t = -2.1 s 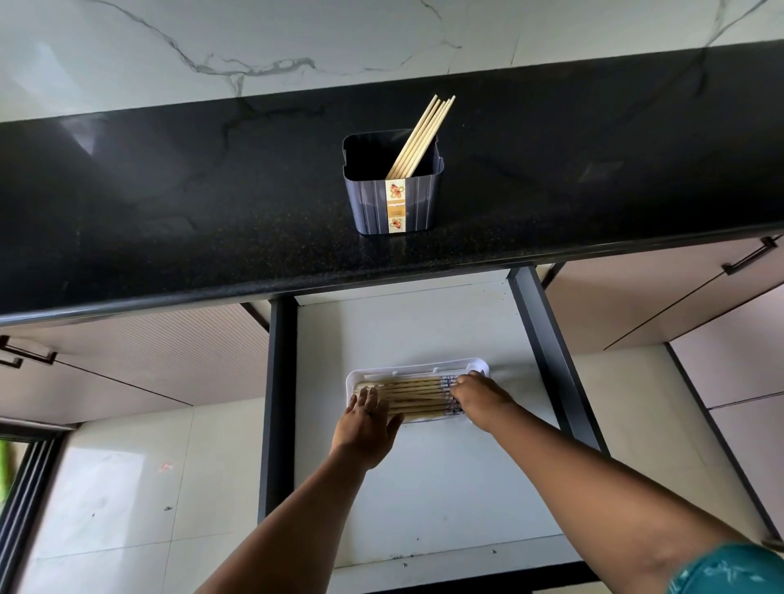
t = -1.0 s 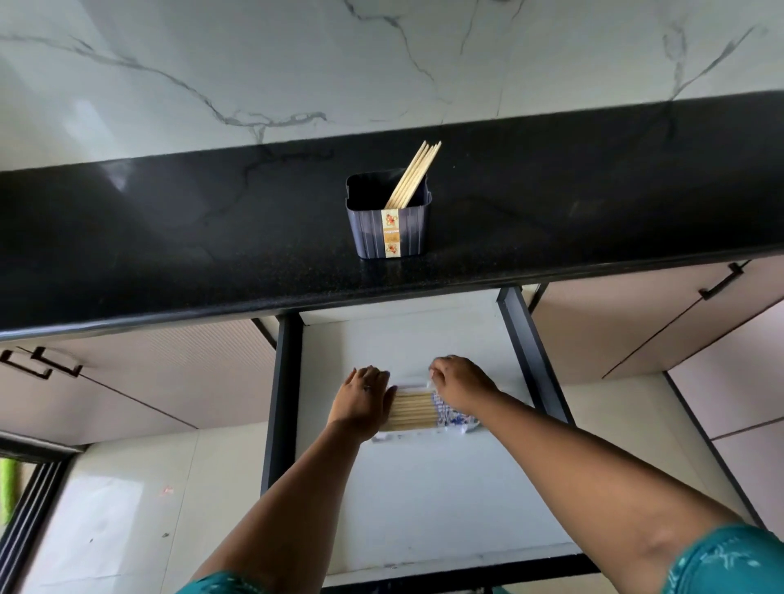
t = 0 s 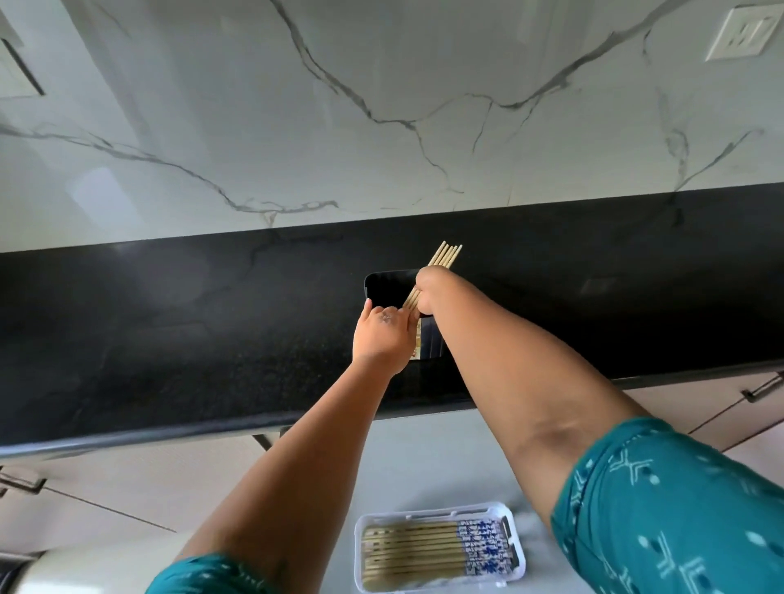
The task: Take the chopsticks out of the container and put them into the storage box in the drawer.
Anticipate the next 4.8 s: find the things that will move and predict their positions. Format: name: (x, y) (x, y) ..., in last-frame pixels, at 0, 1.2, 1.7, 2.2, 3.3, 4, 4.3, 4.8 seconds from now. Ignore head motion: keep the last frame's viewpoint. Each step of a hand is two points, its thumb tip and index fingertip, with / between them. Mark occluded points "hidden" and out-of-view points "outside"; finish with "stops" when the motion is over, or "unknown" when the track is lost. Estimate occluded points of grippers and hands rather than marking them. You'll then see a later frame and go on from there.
bunch of wooden chopsticks: (426, 282) (435, 331) (420, 560) (430, 553) hidden hidden hidden hidden
pair of wooden chopsticks: hidden (433, 287) (433, 287) (433, 287) (433, 287) (435, 287) (433, 286) (424, 233)
left hand: (410, 305)/(407, 322) (469, 345)/(478, 332) (410, 541)/(412, 519) (354, 550)/(368, 540) (422, 529)/(406, 508) (423, 309)/(415, 293) (420, 304)/(408, 295) (438, 280)/(401, 243)
right hand: (416, 282)/(414, 289) (467, 335)/(461, 319) (489, 590)/(478, 591) (507, 557)/(493, 525) (469, 510)/(461, 501) (439, 277)/(456, 291) (434, 263)/(443, 279) (429, 205)/(428, 211)

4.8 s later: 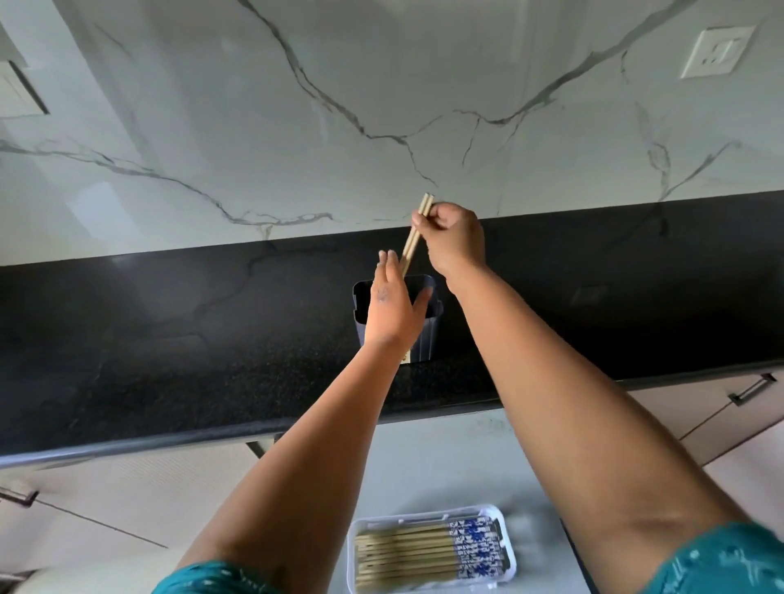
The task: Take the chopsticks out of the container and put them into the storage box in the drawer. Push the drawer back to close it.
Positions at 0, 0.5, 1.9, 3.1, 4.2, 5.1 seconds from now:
pair of wooden chopsticks: (412, 242) (399, 373) hidden hidden hidden hidden
left hand: (425, 287)/(390, 252) (441, 375)/(446, 374) (354, 565)/(338, 549) (353, 553)/(358, 553) (361, 516)/(350, 536) (356, 574)/(345, 576)
right hand: (416, 216)/(415, 221) (463, 388)/(461, 329) (473, 540)/(452, 514) (526, 511)/(510, 533) (512, 489)/(503, 510) (503, 553)/(512, 530)

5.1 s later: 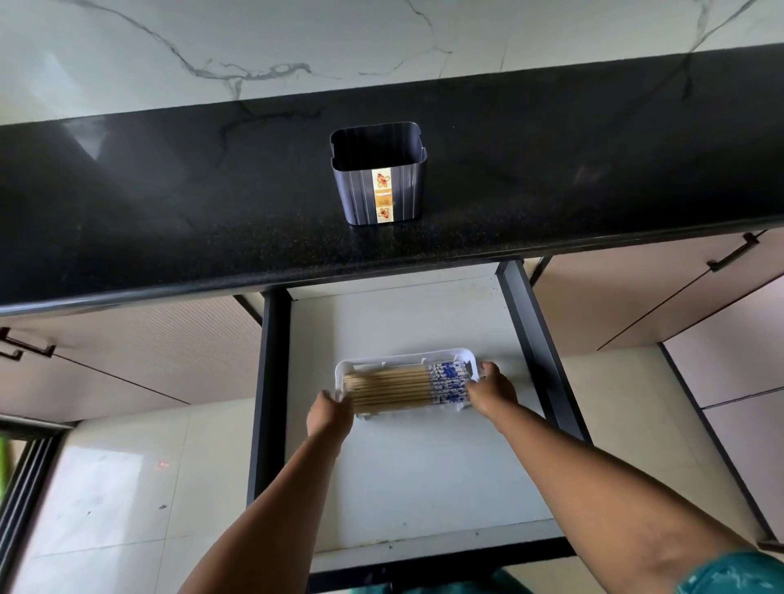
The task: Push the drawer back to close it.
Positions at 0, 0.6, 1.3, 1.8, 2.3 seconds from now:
white plastic storage box: (407, 382) (409, 400) (409, 400) (409, 400) hidden
kitchen drawer with black handle: (413, 414) (413, 414) (418, 428) (404, 334) (397, 295)
left hand: (343, 396)/(334, 400) (353, 475)/(354, 464) (355, 562)/(368, 567) (373, 430)/(356, 417) (353, 317)/(346, 303)
right hand: (472, 383)/(481, 368) (484, 446)/(483, 432) (507, 580)/(511, 571) (483, 405)/(478, 403) (453, 301)/(468, 287)

